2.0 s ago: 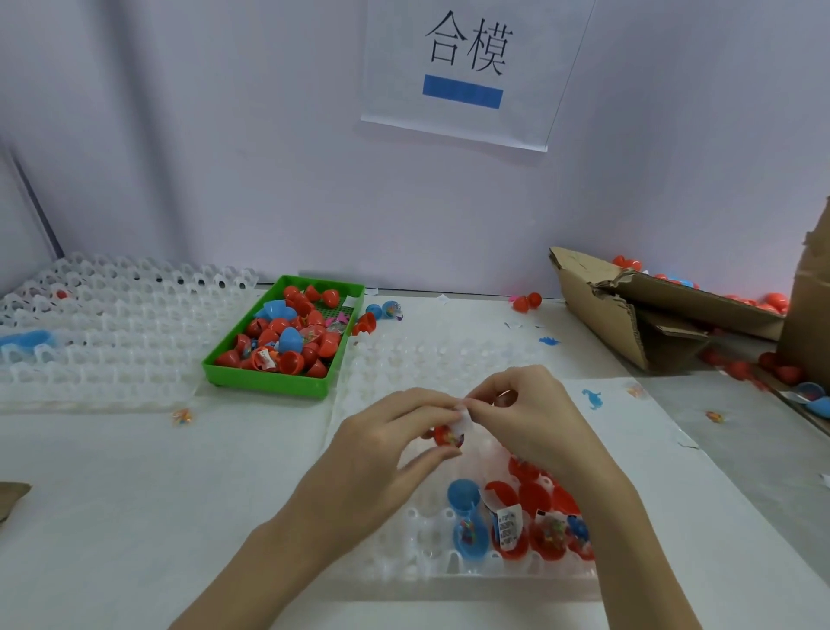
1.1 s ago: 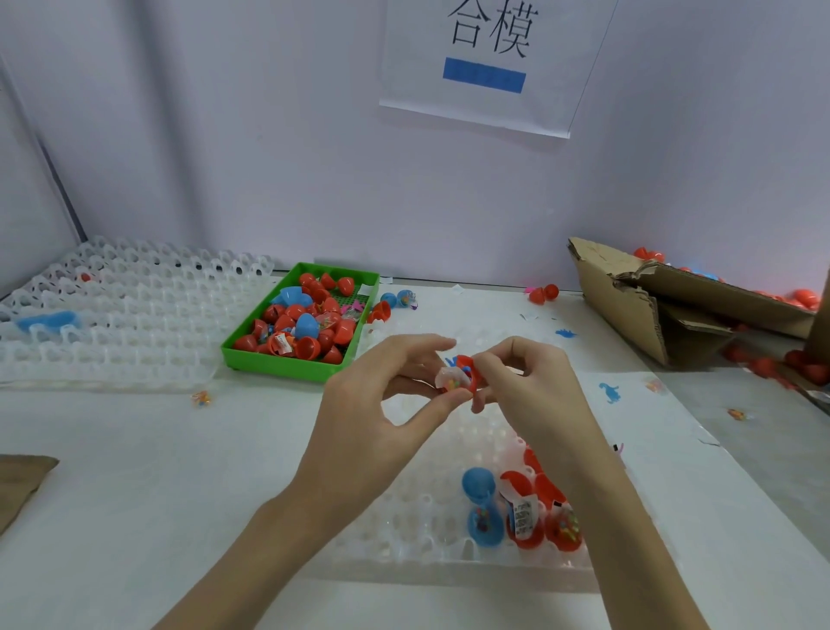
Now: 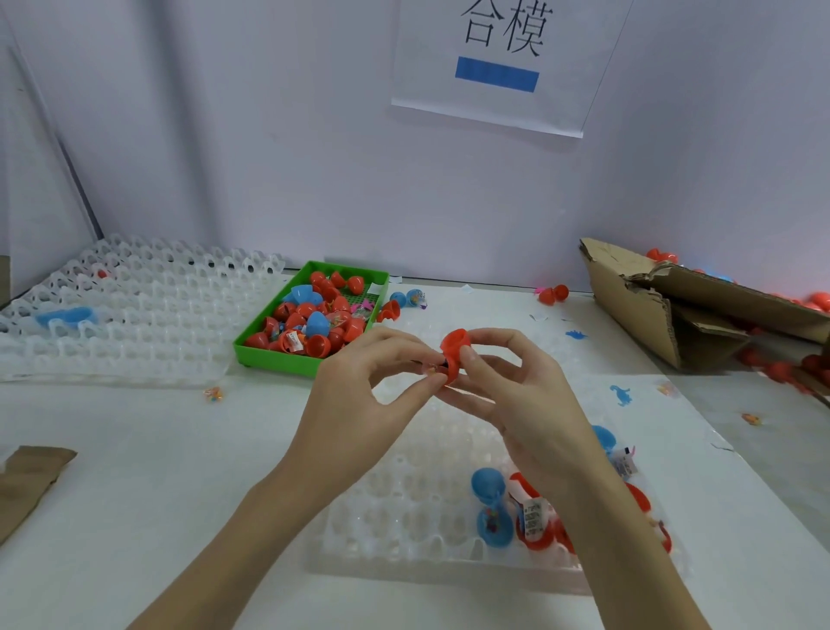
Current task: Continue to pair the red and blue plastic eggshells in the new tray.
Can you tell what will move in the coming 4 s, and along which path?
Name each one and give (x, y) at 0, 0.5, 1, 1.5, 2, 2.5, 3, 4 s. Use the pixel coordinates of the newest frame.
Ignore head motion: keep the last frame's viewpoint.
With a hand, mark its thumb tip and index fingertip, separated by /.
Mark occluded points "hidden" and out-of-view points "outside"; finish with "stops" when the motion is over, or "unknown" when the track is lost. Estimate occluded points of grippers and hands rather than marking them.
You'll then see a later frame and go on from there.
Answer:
red plastic eggshell: (451, 353) (443, 355) (440, 346) (430, 350) (422, 351) (428, 351) (426, 350) (418, 349)
left hand: (438, 375)/(443, 354) (428, 363)/(422, 322) (417, 362)/(421, 346) (415, 345)/(427, 323) (412, 350)/(407, 338) (403, 352)/(419, 339) (410, 359)/(420, 341) (402, 352)/(412, 335)
right hand: (461, 345)/(461, 334) (453, 347)/(450, 338) (444, 342)/(461, 332) (442, 347)/(449, 321) (427, 359)/(428, 330) (432, 356)/(434, 330) (429, 352)/(435, 326) (416, 359)/(422, 334)

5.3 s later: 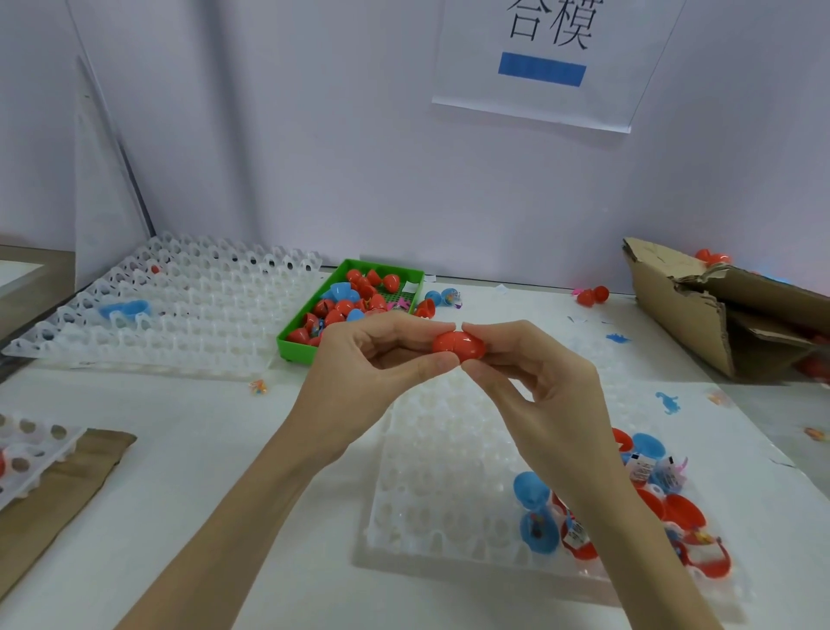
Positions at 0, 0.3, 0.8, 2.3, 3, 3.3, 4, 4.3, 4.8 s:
red plastic eggshell: (458, 347) (459, 351) (457, 345) (470, 346) (463, 347) (463, 348) (475, 348) (476, 335) (469, 338)
left hand: (454, 358)/(454, 322) (454, 366)/(456, 332) (452, 357)/(452, 327) (496, 362)/(482, 331) (489, 352)/(463, 333) (483, 344)/(454, 333) (457, 334)/(482, 322) (467, 356)/(464, 309) (457, 360)/(459, 306)
right hand: (467, 366)/(468, 329) (471, 368)/(467, 331) (463, 360)/(465, 327) (498, 328)/(427, 354) (488, 330)/(418, 349) (493, 338)/(422, 360) (490, 332)/(443, 334) (486, 335)/(473, 311) (490, 341)/(479, 312)

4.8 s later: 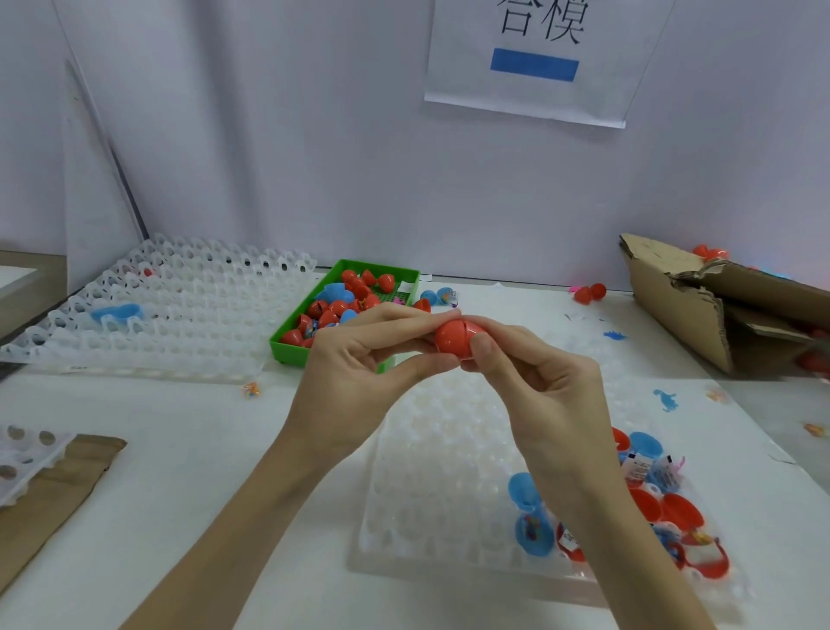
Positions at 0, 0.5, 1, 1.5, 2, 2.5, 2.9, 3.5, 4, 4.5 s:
red plastic eggshell: (460, 338) (460, 331) (465, 328) (475, 336) (468, 340) (459, 343) (550, 263) hidden hidden hidden
blue plastic eggshell: (530, 513) (530, 513) (530, 513) (530, 513) (530, 513) (530, 513) (530, 513) (530, 513) (537, 529) (519, 414)
left hand: (449, 360)/(450, 305) (451, 344)/(452, 292) (476, 353)/(464, 294) (486, 359)/(467, 297) (492, 376)/(468, 311) (456, 349)/(448, 314) (387, 315)/(383, 286) (410, 344)/(406, 351) (416, 362)/(411, 374) (507, 440)/(503, 375)
right hand: (481, 341)/(470, 311) (488, 333)/(471, 306) (492, 327)/(434, 329) (477, 335)/(423, 336) (470, 341)/(429, 329) (476, 337)/(427, 338) (560, 264)/(523, 260) (625, 309)/(589, 311) (515, 460)/(512, 458) (516, 376)/(519, 380)

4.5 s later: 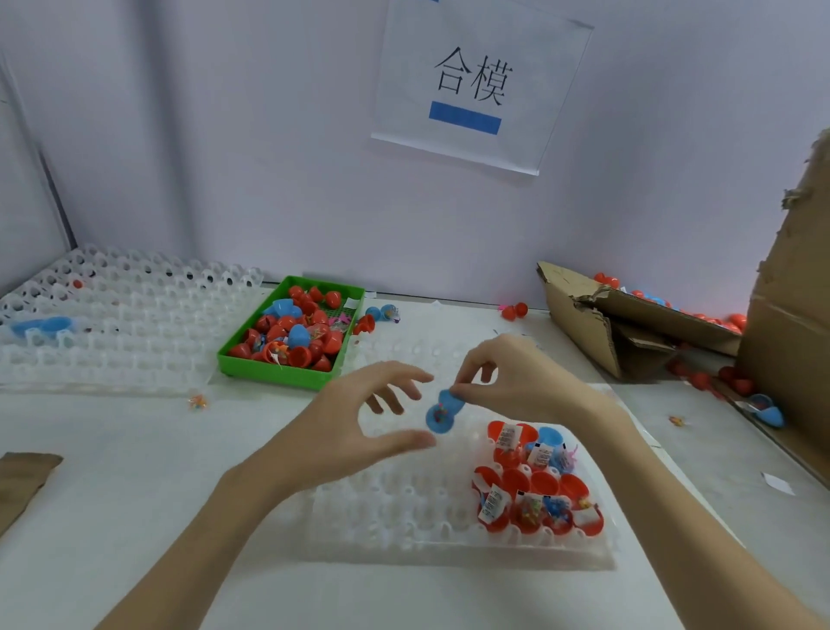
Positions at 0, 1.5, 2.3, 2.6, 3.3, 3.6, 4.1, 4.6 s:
blue plastic eggshell: (445, 410) (419, 434) stops
red plastic eggshell: (504, 443) (409, 385) (392, 386) (389, 377) (397, 362) stops
left hand: (436, 433)/(435, 380) (432, 399)/(421, 365) (411, 399)/(411, 350) (410, 387)/(408, 354) (391, 363)/(403, 351) (389, 360)/(384, 333) (385, 362)/(397, 356) (382, 358)/(385, 350)
right hand: (447, 383)/(450, 386) (418, 361)/(410, 366) (401, 376)/(388, 373) (397, 371)/(402, 355) (422, 346)/(408, 333) (414, 349)/(412, 334) (417, 344)/(414, 341) (408, 353)/(404, 345)

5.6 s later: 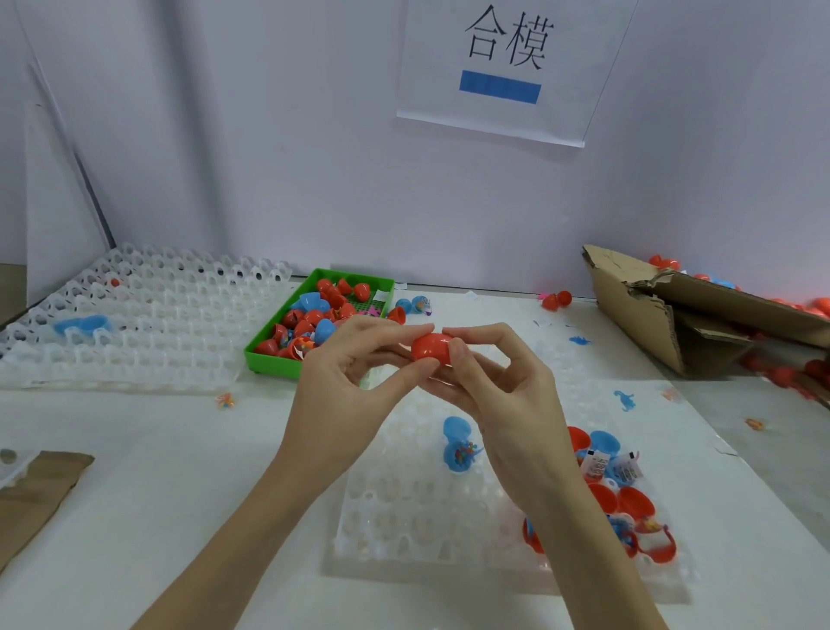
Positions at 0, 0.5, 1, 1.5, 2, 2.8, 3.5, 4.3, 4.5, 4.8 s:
red plastic eggshell: (434, 349) (419, 347) (450, 392) (423, 347) (423, 349) (419, 353) (422, 353) (425, 348) stops
left hand: (429, 363)/(426, 322) (435, 362)/(437, 325) (442, 373)/(461, 368) (410, 344)/(427, 312) (418, 365)/(421, 316) (405, 354)/(423, 326) (410, 354)/(426, 325) (440, 366)/(442, 322) (441, 363)/(443, 326) (437, 359)/(441, 329)
right hand: (450, 343)/(444, 336) (428, 346)/(388, 343) (430, 374)/(429, 367) (447, 337)/(409, 341) (450, 342)/(433, 325) (443, 343)/(424, 339) (444, 346)/(432, 335) (436, 337)/(391, 339) (437, 339)/(384, 348) (443, 347)/(396, 351)

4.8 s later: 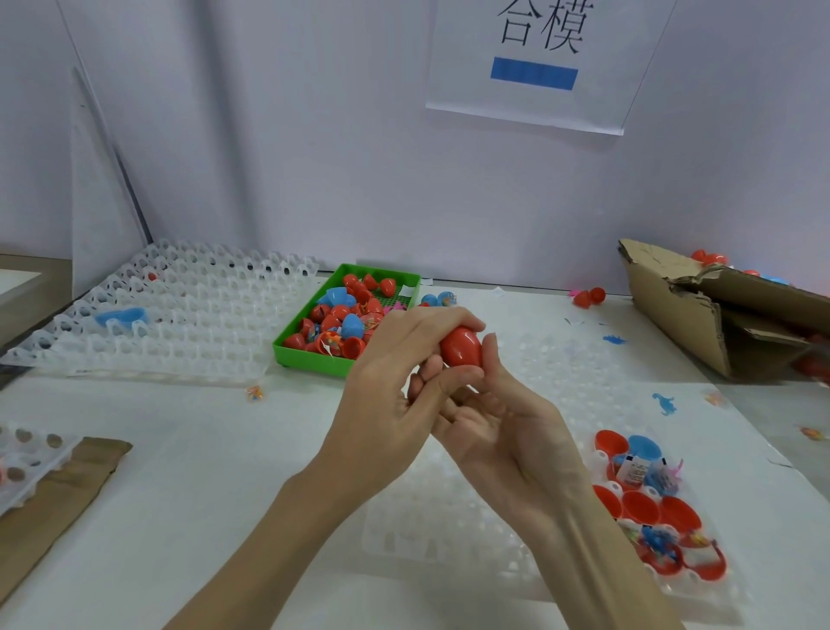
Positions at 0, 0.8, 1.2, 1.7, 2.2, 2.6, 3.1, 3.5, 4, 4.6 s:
red plastic eggshell: (460, 348) (456, 349) (453, 359) (451, 367) (459, 371) (457, 360) (458, 361) (461, 361) (456, 359) (747, 195)
left hand: (468, 356)/(473, 325) (441, 343)/(467, 323) (447, 357)/(457, 328) (442, 375)/(451, 339) (447, 384)/(462, 343) (484, 376)/(464, 322) (474, 366)/(457, 354) (472, 365)/(463, 348) (459, 368)/(457, 323) (424, 335)/(423, 298)
right hand: (476, 343)/(426, 347) (475, 328)/(420, 337) (487, 329)/(418, 349) (474, 337)/(419, 361) (470, 349)/(432, 359) (468, 351)/(423, 354) (459, 356)/(420, 364) (465, 355)/(425, 362) (476, 338)/(424, 355) (661, 228)/(628, 215)

